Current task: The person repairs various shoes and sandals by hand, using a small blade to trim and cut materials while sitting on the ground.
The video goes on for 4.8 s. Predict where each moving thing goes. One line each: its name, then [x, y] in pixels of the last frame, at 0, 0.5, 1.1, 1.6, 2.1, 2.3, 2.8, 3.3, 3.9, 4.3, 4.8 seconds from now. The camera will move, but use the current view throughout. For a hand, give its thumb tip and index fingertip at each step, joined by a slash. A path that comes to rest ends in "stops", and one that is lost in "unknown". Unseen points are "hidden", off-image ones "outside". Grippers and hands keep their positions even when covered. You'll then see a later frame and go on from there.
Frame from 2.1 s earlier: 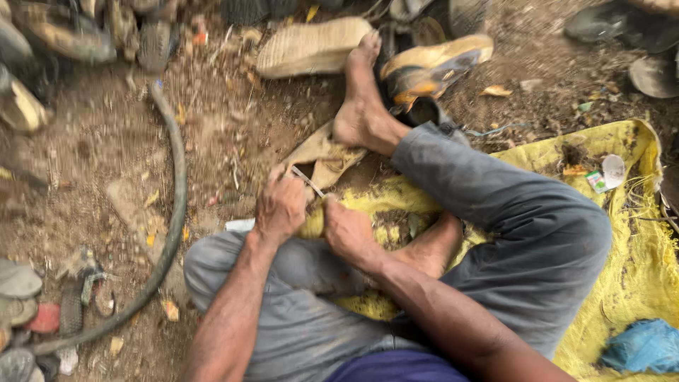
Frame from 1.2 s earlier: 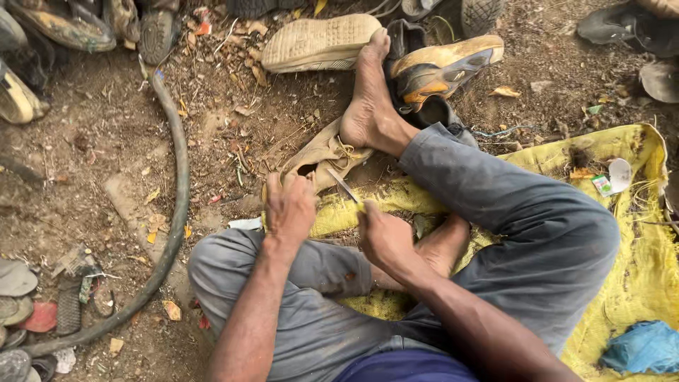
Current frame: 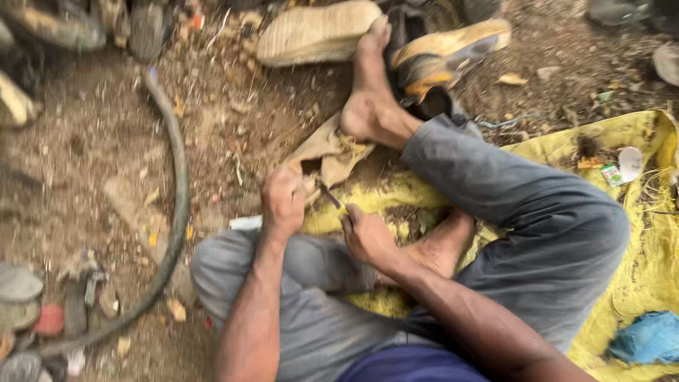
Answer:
yellow-handled knife: [337, 205] [309, 191] [352, 215] [371, 219] stops
tan lace-up shoe upper: [327, 156] [325, 154] [332, 154] [339, 164] [330, 170] [330, 172] [304, 174] [309, 140] [293, 137] [292, 145] [304, 129]
left hand: [304, 183]/[301, 190] [310, 189]/[311, 190] [312, 169]/[305, 185] [327, 164]/[324, 161] [291, 147]/[294, 144] [319, 152]/[319, 162] [286, 183]/[274, 189] [274, 117]/[281, 117] [261, 108]/[270, 101] [244, 109]/[269, 119] [272, 51]/[273, 75]
right hand: [348, 217]/[353, 214] [317, 212]/[321, 202] [363, 224]/[362, 205] [317, 221]/[328, 198] [332, 224]/[333, 216] [320, 218]/[324, 197] [288, 180]/[297, 178] [309, 160]/[306, 154] [275, 144]/[282, 131] [294, 121]/[299, 113] [302, 143]/[302, 132]

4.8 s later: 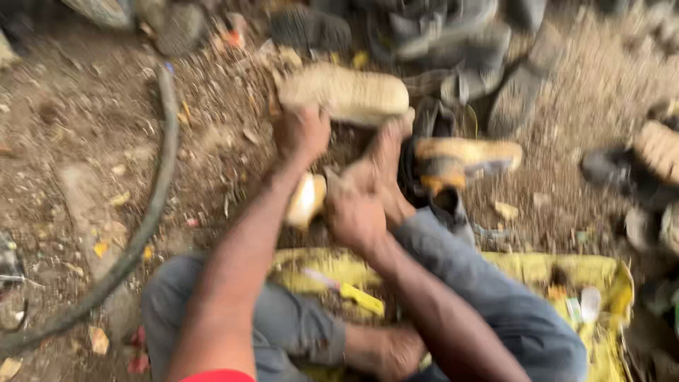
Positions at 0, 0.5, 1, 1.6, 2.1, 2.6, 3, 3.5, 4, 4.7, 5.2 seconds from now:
tan lace-up shoe upper: [329, 193] [315, 184] [329, 181] [320, 189] [317, 204] [308, 209] [323, 219] [331, 215] [338, 214] [329, 209] [337, 212]
left hand: [321, 110]/[310, 129] [285, 137]/[294, 130] [294, 81]/[294, 89] [285, 138]/[288, 148] [275, 146]/[274, 171] [283, 151]/[283, 188] [303, 153]/[296, 189] [315, 159]/[307, 194] [315, 157]/[312, 183] [314, 149]/[313, 172] [327, 166]/[326, 176]
right hand: [328, 211]/[329, 198] [312, 186]/[322, 193] [353, 211]/[349, 189] [335, 225]/[339, 197] [337, 243]/[343, 225] [290, 223]/[289, 186] [316, 220]/[311, 203] [328, 202]/[344, 190] [338, 203]/[360, 197] [339, 209]/[332, 187] [322, 212]/[340, 212]

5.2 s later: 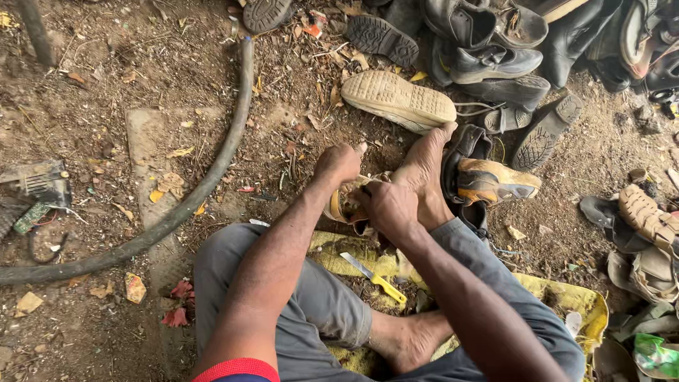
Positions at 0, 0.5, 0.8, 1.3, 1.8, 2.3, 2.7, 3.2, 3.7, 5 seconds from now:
yellow-handled knife: [376, 278] [376, 278] [376, 278] [376, 278] [376, 278] [376, 278] [376, 278] [376, 278] [383, 293] [476, 322]
tan lace-up shoe upper: [359, 202] [358, 199] [357, 201] [358, 204] [359, 207] [366, 220] [361, 213] [364, 209] [351, 218] [314, 200]
left hand: [353, 161]/[350, 169] [365, 145]/[351, 167] [364, 143]/[351, 165] [364, 137]/[354, 160] [361, 144]/[348, 164] [352, 158]/[340, 164] [354, 140]/[346, 152] [359, 136]/[345, 145] [339, 242]/[327, 177] [347, 231]/[347, 198]
right hand: [354, 195]/[367, 200] [359, 187]/[364, 190] [362, 186]/[361, 190] [366, 187]/[368, 187] [359, 190]/[382, 175] [361, 204]/[376, 195] [368, 212]/[381, 203] [380, 213]/[388, 205] [381, 287]/[379, 279] [441, 313]/[443, 302]

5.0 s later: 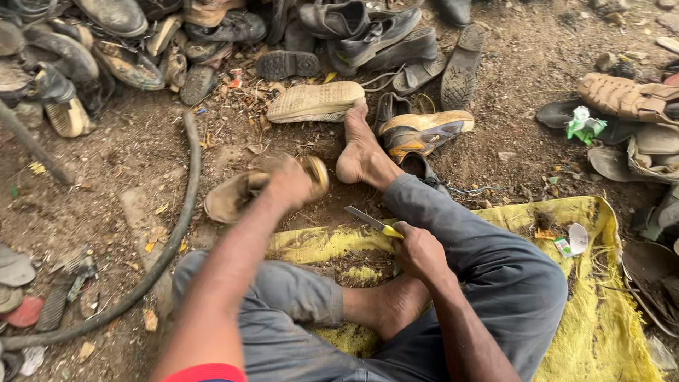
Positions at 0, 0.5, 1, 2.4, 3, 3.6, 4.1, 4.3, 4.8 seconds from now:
yellow-handled knife: [382, 227] [370, 216] [330, 187] [311, 252] [345, 239] [369, 238] [339, 207] [338, 230] [345, 244]
tan lace-up shoe upper: [260, 189] [276, 201] [273, 202] [297, 190] [295, 195] [312, 191] [307, 173] [301, 177] [309, 180]
left hand: [299, 203]/[290, 178] [316, 198]/[312, 199] [317, 191]/[312, 200] [303, 167]/[304, 168] [318, 226]/[290, 217] [334, 199]/[327, 222] [326, 196]/[325, 207] [314, 195]/[325, 211] [308, 195]/[320, 199]
right hand: [392, 238]/[394, 229] [375, 224]/[375, 217] [336, 197]/[334, 198] [311, 274]/[310, 270] [343, 255]/[342, 245] [366, 246]/[363, 247] [340, 212]/[346, 218] [343, 246]/[350, 246] [347, 268]/[348, 267]

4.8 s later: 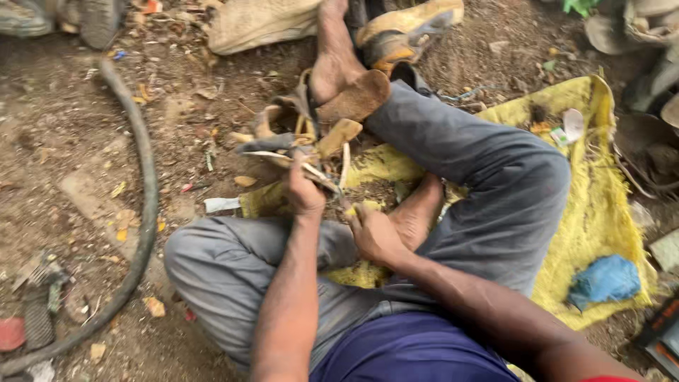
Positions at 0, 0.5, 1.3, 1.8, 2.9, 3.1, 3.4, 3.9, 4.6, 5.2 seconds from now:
yellow-handled knife: [347, 207] [350, 201] [310, 64] [315, 115] [341, 118] [319, 145] outside [410, 143] [375, 209] [374, 196]
tan lace-up shoe upper: [289, 138] [301, 148] [273, 148] [266, 154] [273, 160] [273, 165] [273, 163] [270, 145] [288, 162] [301, 168]
brown insole: [354, 99] [354, 99] [355, 101] [310, 139] [338, 129] [352, 133] outside hidden hidden hidden
left hand: [292, 156]/[306, 157] [286, 162]/[303, 148] [261, 171]/[275, 184] [254, 176]/[270, 187] [265, 190]/[237, 187] [266, 188]/[238, 192] [265, 189]/[237, 187] [311, 196]/[327, 181] [333, 202]/[328, 197] [358, 194]/[354, 192]
right hand: [352, 226]/[353, 223] [350, 210]/[352, 212] [313, 92]/[310, 82] [321, 126]/[309, 100] [372, 124]/[369, 119] [339, 140]/[333, 118] [265, 88]/[262, 50] [409, 136]/[415, 136] [380, 218]/[372, 214] [375, 201]/[381, 208]

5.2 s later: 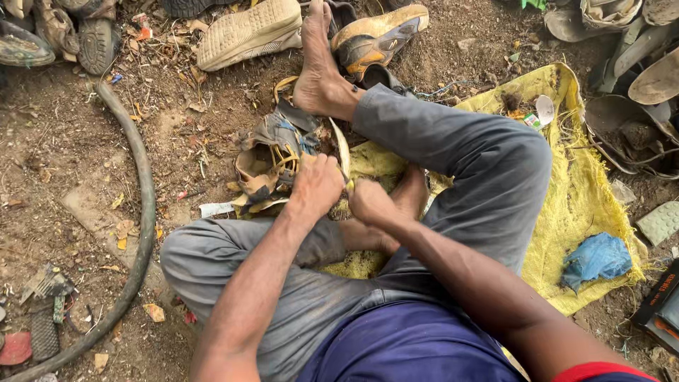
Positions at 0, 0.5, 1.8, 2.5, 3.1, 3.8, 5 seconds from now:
yellow-handled knife: [349, 184] [341, 204] [366, 148] [269, 112] [280, 130] [315, 176] [344, 172]
tan lace-up shoe upper: [276, 159] [275, 154] [269, 160] [262, 172] [261, 166] [253, 170] hidden
left hand: [332, 181]/[328, 179] [326, 166]/[330, 162] [305, 113]/[279, 97] [265, 117]/[262, 125] [249, 121]/[247, 126] [223, 139]/[220, 140] outside
right hand: [351, 188]/[357, 196] [341, 213]/[347, 217] [374, 162]/[371, 155] [284, 122]/[281, 111] [295, 137]/[293, 136] [334, 192]/[329, 183] [364, 183]/[357, 171]

